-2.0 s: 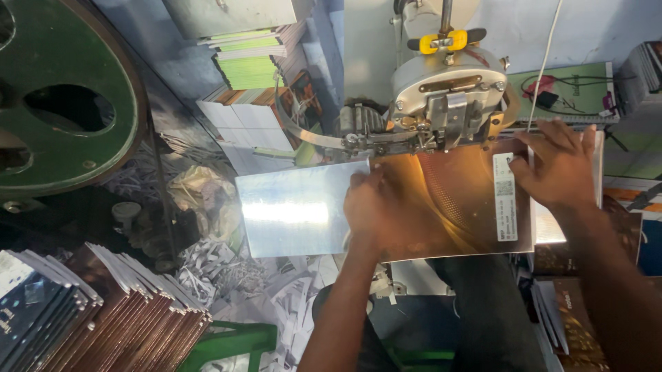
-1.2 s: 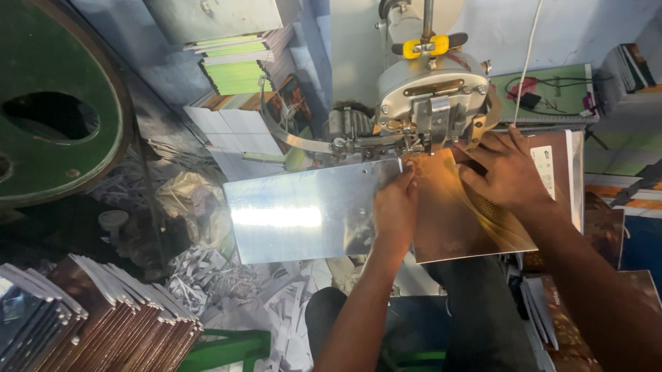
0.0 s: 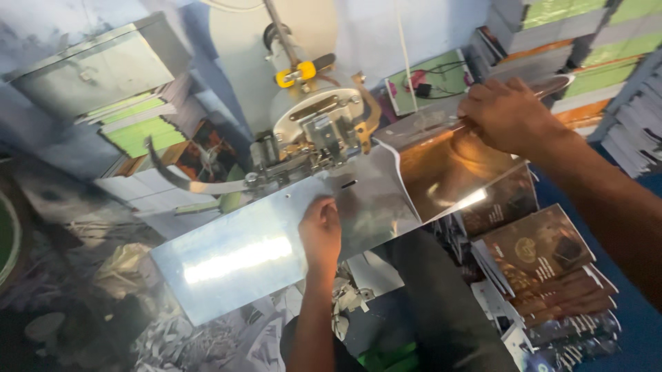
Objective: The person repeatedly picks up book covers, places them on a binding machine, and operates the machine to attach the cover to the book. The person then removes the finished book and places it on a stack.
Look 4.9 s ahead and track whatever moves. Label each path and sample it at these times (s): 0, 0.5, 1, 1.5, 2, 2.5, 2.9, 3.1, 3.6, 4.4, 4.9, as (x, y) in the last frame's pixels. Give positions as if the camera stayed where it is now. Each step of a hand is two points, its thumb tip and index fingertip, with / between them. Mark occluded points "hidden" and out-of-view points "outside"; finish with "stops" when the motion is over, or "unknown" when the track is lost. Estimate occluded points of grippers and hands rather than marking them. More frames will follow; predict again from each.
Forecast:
brown glossy notebook: (465, 160) (594, 121) (571, 216) (529, 247) (529, 247) (529, 247) (529, 247) (529, 247) hidden hidden hidden
left hand: (330, 206)/(331, 198) (333, 205)/(334, 201) (334, 208)/(334, 203) (333, 208)/(334, 203) (338, 215)/(331, 210) (310, 227)/(307, 219) (259, 255)/(253, 243) (237, 272)/(231, 260) (114, 359)/(77, 352) outside outside
right hand: (471, 125)/(466, 112) (605, 140)/(589, 124) (591, 250)/(570, 237) (565, 232)/(553, 200) (486, 173)/(482, 140) (363, 213)/(347, 189) (292, 233)/(270, 216) (266, 230)/(245, 204) (248, 228)/(234, 199) (249, 235)/(230, 204) (211, 261)/(203, 232)

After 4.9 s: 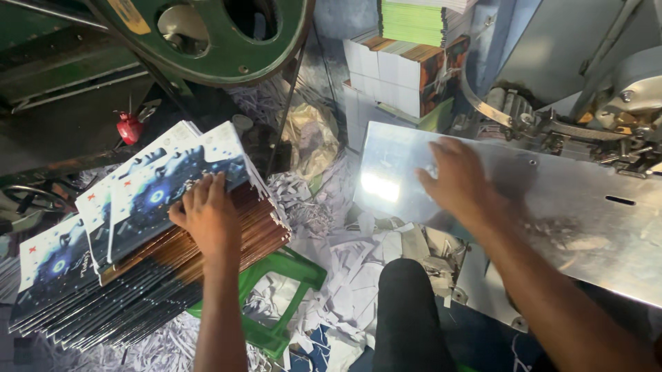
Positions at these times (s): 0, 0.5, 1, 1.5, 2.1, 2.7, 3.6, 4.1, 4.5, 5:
blue and white notebook with face design: (176, 188) (206, 191) (235, 190) (336, 196) (400, 185) (411, 179) (377, 161) (391, 153) (397, 166) (422, 179)
left hand: (223, 193)/(219, 174) (262, 207)/(254, 186) (274, 227)/(281, 207) (266, 176)/(259, 157) (328, 156)/(319, 144) (330, 177)/(335, 176) (310, 202)/(311, 185) (283, 148)/(308, 157) (314, 136)/(317, 134) (359, 134)/(357, 128)
right hand: (418, 171)/(431, 143) (284, 167)/(285, 179) (300, 185)/(295, 177) (401, 199)/(390, 185) (456, 199)/(444, 184) (472, 197)/(463, 182) (449, 223)/(442, 194) (447, 202)/(436, 192) (458, 167)/(447, 162) (488, 157)/(489, 171)

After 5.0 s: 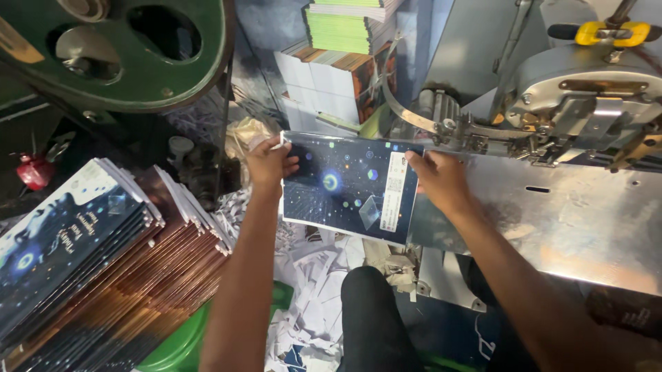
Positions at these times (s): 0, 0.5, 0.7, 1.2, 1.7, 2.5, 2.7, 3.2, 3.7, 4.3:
blue and white notebook with face design: (348, 188) (367, 191) (380, 194) (427, 199) (467, 205) (481, 209) (483, 209) (499, 210) (537, 218) (548, 222)
left hand: (288, 145)/(286, 139) (308, 148)/(305, 142) (321, 148)/(317, 147) (363, 152)/(356, 155) (399, 156)/(390, 165) (414, 159)/(403, 157) (415, 160)/(401, 153) (425, 176)/(430, 157) (457, 184)/(464, 165) (468, 185)/(476, 166)
right hand: (409, 157)/(413, 170) (427, 161)/(435, 176) (443, 162)/(453, 180) (501, 165)/(509, 185) (548, 173)/(558, 187) (567, 186)/(573, 160) (567, 187)/(573, 162) (587, 189)/(594, 163) (630, 197)/(639, 176) (632, 194)/(642, 173)

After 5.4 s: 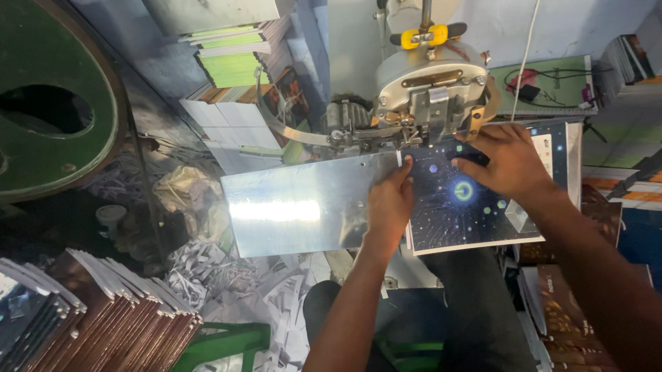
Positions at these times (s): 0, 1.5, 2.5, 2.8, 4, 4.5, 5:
blue and white notebook with face design: (486, 190) outside (571, 281) stops
left hand: (408, 179)/(411, 159) (403, 191)/(407, 185) (405, 193)/(408, 187) (408, 194)/(411, 188) (304, 219)/(302, 215) (175, 271)/(151, 255) (75, 318)/outside
right hand: (459, 169)/(461, 138) outside (636, 334)/(635, 303) (647, 247)/outside (340, 191)/(334, 154) (320, 186)/(321, 152) (317, 188)/(317, 151)

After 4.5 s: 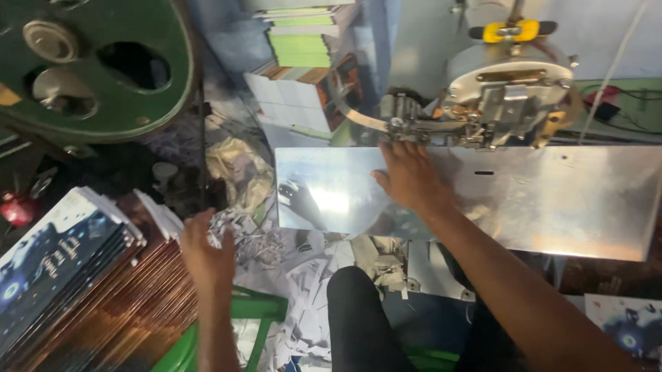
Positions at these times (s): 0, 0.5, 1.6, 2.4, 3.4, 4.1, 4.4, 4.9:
blue and white notebook with face design: (43, 263) (43, 263) (69, 277) (128, 269) (298, 221) (299, 224) (296, 214) (259, 216)
left hand: (230, 229)/(212, 210) (139, 252)/(71, 236) (133, 264)/(131, 250) (163, 303)/(160, 287) (239, 210)/(231, 188) (227, 215)/(221, 207) (244, 254)/(247, 241) (228, 267)/(220, 251)
right hand: (375, 176)/(382, 143) (372, 178)/(379, 142) (252, 217)/(252, 212) (207, 248)/(202, 237) (360, 222)/(350, 207) (366, 224)/(357, 211) (364, 218)/(356, 202) (344, 236)/(340, 199)

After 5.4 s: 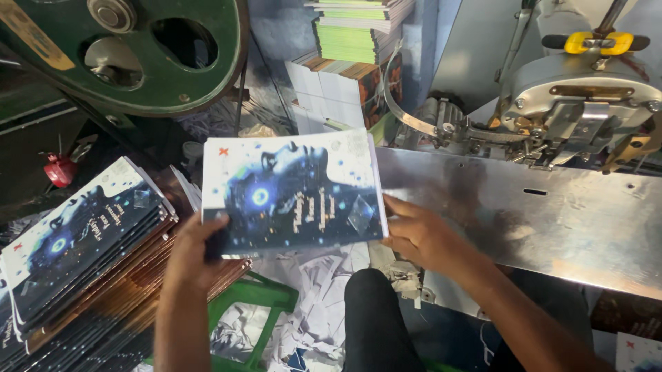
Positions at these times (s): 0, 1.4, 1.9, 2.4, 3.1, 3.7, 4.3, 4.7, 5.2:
blue and white notebook with face design: (292, 193) (375, 194) (410, 202) (457, 212) (485, 213) (494, 216) (535, 222) (550, 223) (599, 232)
left hand: (225, 219)/(229, 205) (320, 148)/(319, 159) (351, 153)/(344, 160) (390, 161)/(382, 172) (417, 164)/(410, 179) (425, 170)/(421, 155) (458, 185)/(462, 166) (469, 188)/(474, 167) (506, 205)/(513, 174)
right hand: (380, 242)/(372, 230) (434, 167)/(448, 179) (474, 172)/(491, 190) (531, 180)/(550, 204) (568, 192)/(581, 167) (575, 197)/(586, 169) (630, 203)/(641, 180) (615, 195)/(630, 173) (576, 198)/(594, 166)

